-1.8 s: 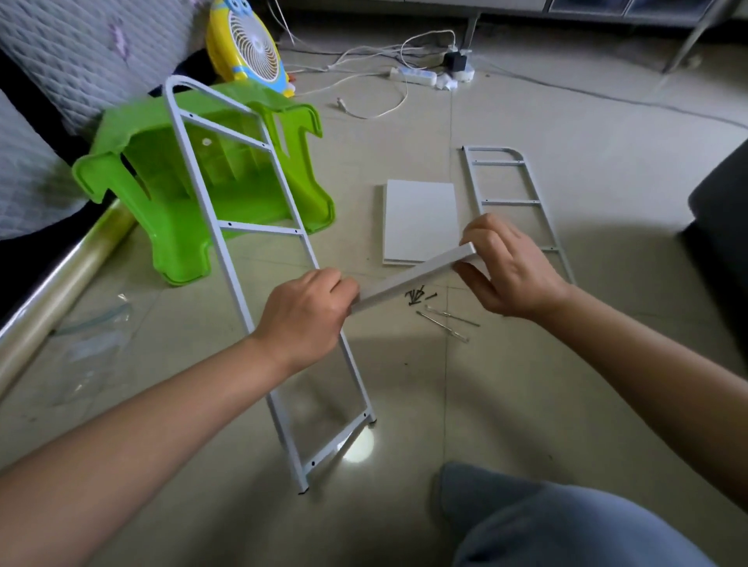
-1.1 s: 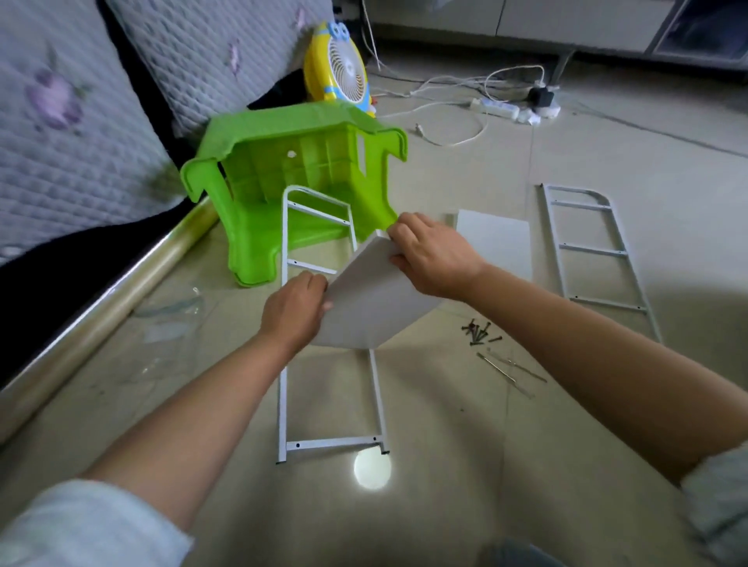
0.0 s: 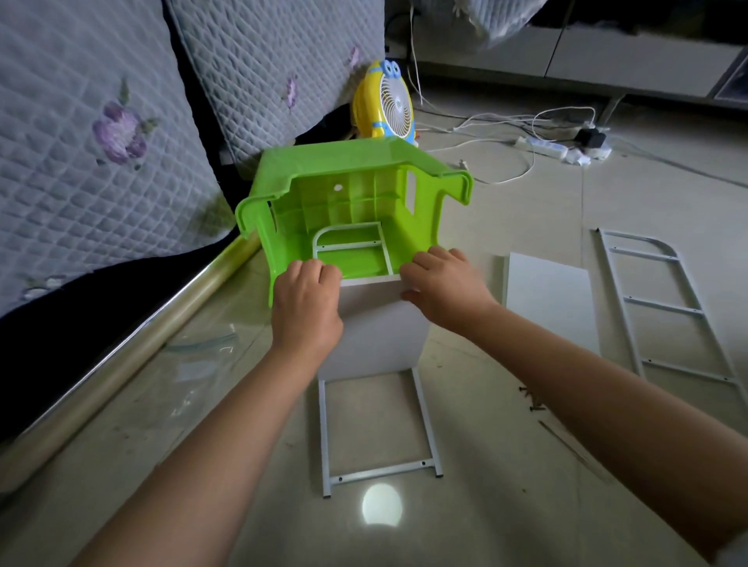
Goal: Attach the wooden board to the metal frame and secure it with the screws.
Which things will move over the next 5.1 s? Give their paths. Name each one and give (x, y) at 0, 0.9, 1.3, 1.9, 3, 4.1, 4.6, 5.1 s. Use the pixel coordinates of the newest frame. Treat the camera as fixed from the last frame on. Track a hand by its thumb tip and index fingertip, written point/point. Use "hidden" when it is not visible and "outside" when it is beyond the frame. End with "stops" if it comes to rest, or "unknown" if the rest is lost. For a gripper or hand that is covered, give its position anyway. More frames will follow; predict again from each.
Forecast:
white wooden board: (374, 327) (321, 334) (321, 334) (321, 334) (321, 334) (393, 318) (390, 327) (380, 337)
white metal ladder frame: (669, 321) (669, 321) (683, 338) (722, 331) (406, 159) (379, 225) (371, 247) (372, 262)
left hand: (308, 323)/(324, 297) (591, 372)/(593, 358) (610, 425)/(602, 410) (618, 358)/(611, 338) (367, 235)/(354, 222) (414, 312)/(384, 315) (384, 364)/(366, 291) (342, 278)/(325, 274)
right hand: (410, 323)/(414, 294) (679, 391)/(677, 380) (663, 434)/(664, 426) (731, 390)/(729, 391) (497, 186)/(503, 216) (495, 298)/(508, 303) (419, 258)/(416, 240) (413, 259)/(410, 260)

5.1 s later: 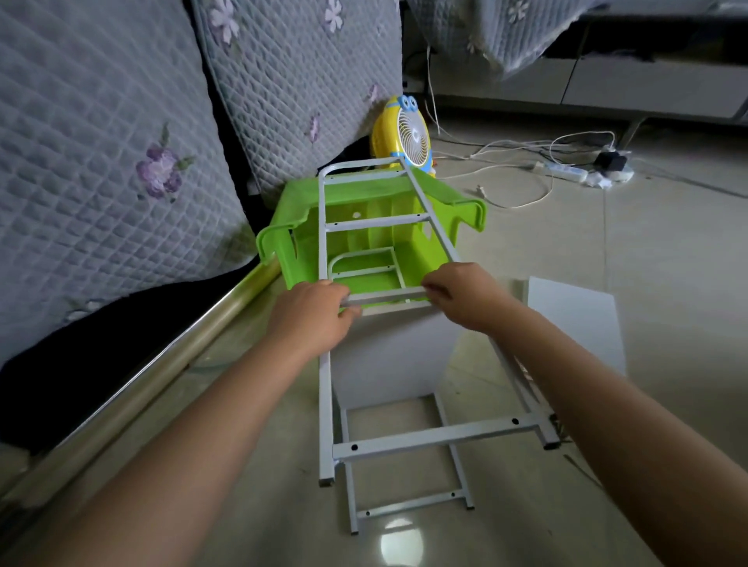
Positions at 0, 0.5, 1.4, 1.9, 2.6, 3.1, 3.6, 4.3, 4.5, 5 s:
white metal ladder frame: (388, 286) (387, 298) (387, 304) stops
left hand: (357, 302)/(341, 298) (331, 309)/(325, 312) (340, 325)/(339, 316) (344, 328)/(347, 313) (344, 329)/(341, 320) (488, 301)/(459, 292) (499, 297)/(483, 282) (490, 301)/(479, 278) stops
right hand: (426, 285)/(424, 285) (447, 292)/(437, 284) (457, 307)/(453, 294) (459, 304)/(453, 292) (457, 305)/(449, 293) (556, 332)/(549, 325) (560, 422)/(560, 417) (560, 441)/(552, 438) (553, 434)/(548, 431) (561, 451)/(555, 443)

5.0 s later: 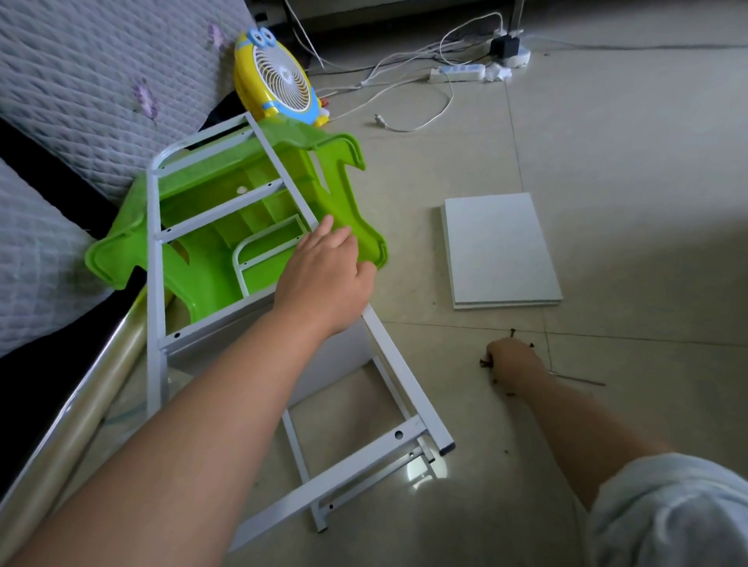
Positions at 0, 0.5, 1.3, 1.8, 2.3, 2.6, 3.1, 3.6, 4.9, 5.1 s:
black screw: hidden hidden (384, 247) (328, 252) (321, 249) (322, 251) (325, 279) (320, 281) (313, 263) (313, 262)
left hand: (357, 253)/(351, 226) (359, 252)/(354, 228) (308, 289)/(287, 262) (203, 320)/(229, 304) (202, 321)/(197, 337) (210, 320)/(223, 324) (150, 343)/(169, 329) (144, 342)/(164, 329) (212, 315)/(217, 285) (214, 317)/(216, 280)
right hand: (502, 368)/(497, 361) (499, 364)/(497, 361) (392, 260)/(395, 259) (347, 260)/(340, 265) (335, 251)/(333, 259) (337, 250)/(333, 261) (324, 260)/(320, 265) (320, 264)/(321, 267) (304, 244)/(297, 248) (305, 250)/(304, 255)

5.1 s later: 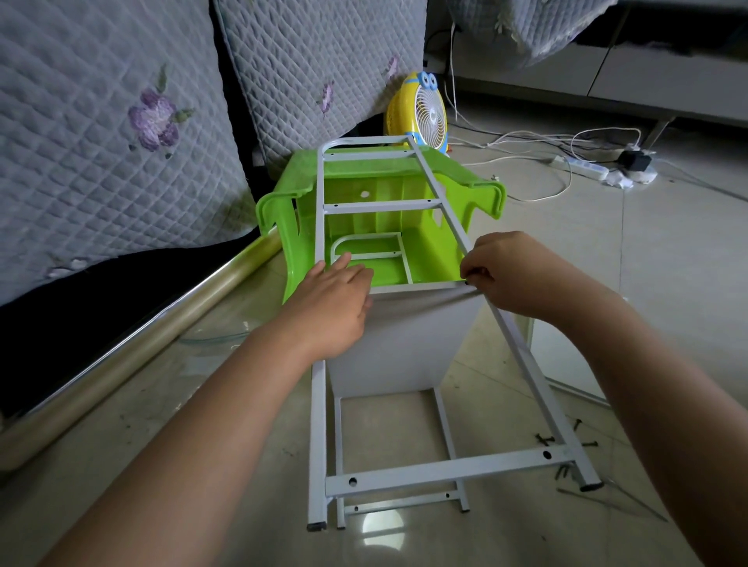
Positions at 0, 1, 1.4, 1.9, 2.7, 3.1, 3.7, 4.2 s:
left hand: (368, 290)/(372, 261) (369, 291)/(369, 266) (369, 292)/(369, 266) (369, 292)/(371, 264) (369, 293)/(369, 266) (368, 291)/(368, 265) (375, 299)/(367, 261) (556, 310)/(551, 266)
right hand: (468, 266)/(457, 271) (471, 260)/(453, 258) (463, 268)/(462, 269) (477, 261)/(457, 256) (451, 273)/(466, 276) (463, 268)/(452, 267) (460, 274)/(479, 278) (572, 451)/(577, 452)

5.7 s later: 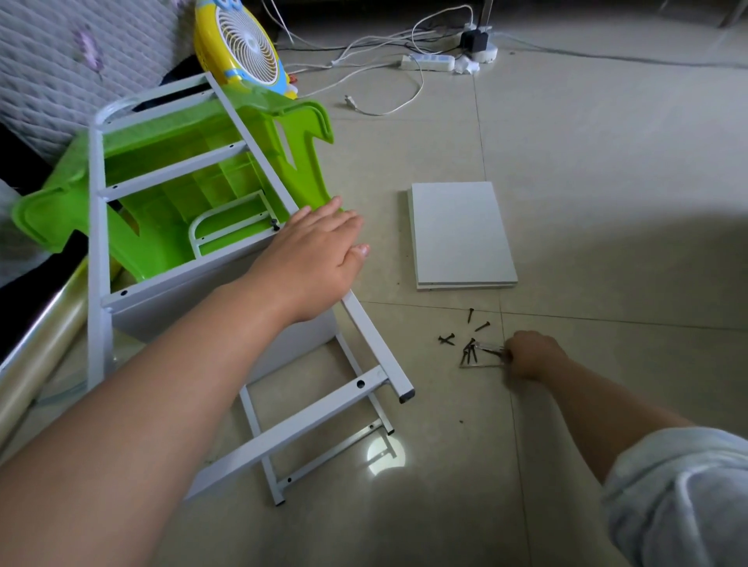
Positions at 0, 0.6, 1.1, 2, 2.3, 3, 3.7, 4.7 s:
small clear-handled screwdriver: (491, 366) (381, 186) (203, 144) (210, 168) (195, 162) (187, 165) (180, 176) (193, 175)
left hand: (367, 236)/(361, 207) (297, 228)/(278, 177) (227, 272)/(201, 228) (173, 281)/(154, 236) (172, 280)/(151, 233) (172, 284)/(148, 233) (173, 285)/(149, 235) (176, 290)/(154, 241)
right hand: (510, 359)/(510, 352) (396, 168)/(402, 174) (222, 43)/(259, 90) (210, 76)/(226, 90) (175, 89)/(213, 94) (199, 87)/(204, 94) (187, 98)/(210, 111) (195, 110)/(226, 125)

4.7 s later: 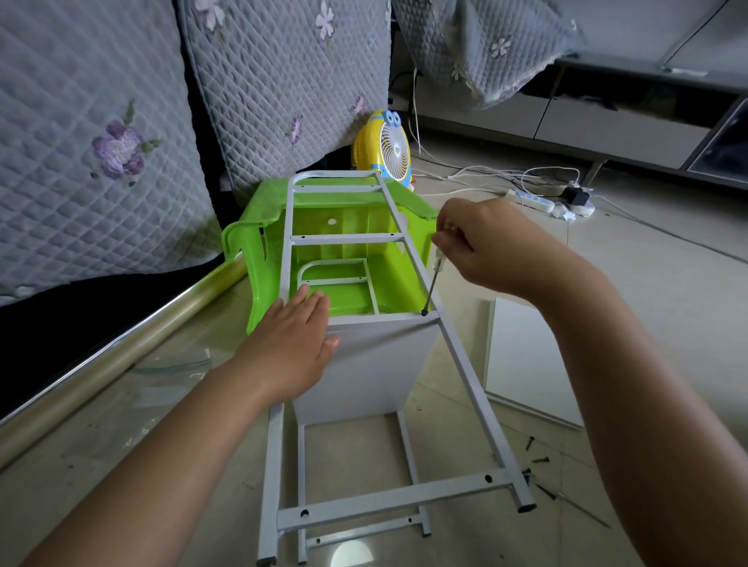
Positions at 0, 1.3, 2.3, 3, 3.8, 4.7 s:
left hand: (335, 330)/(327, 286) (336, 327)/(326, 282) (339, 330)/(327, 285) (341, 334)/(329, 285) (342, 353)/(333, 292) (329, 309)/(340, 307)
right hand: (428, 225)/(436, 237) (442, 229)/(442, 234) (418, 260)/(421, 246) (435, 237)/(430, 231) (437, 246)/(455, 254) (429, 245)/(444, 260)

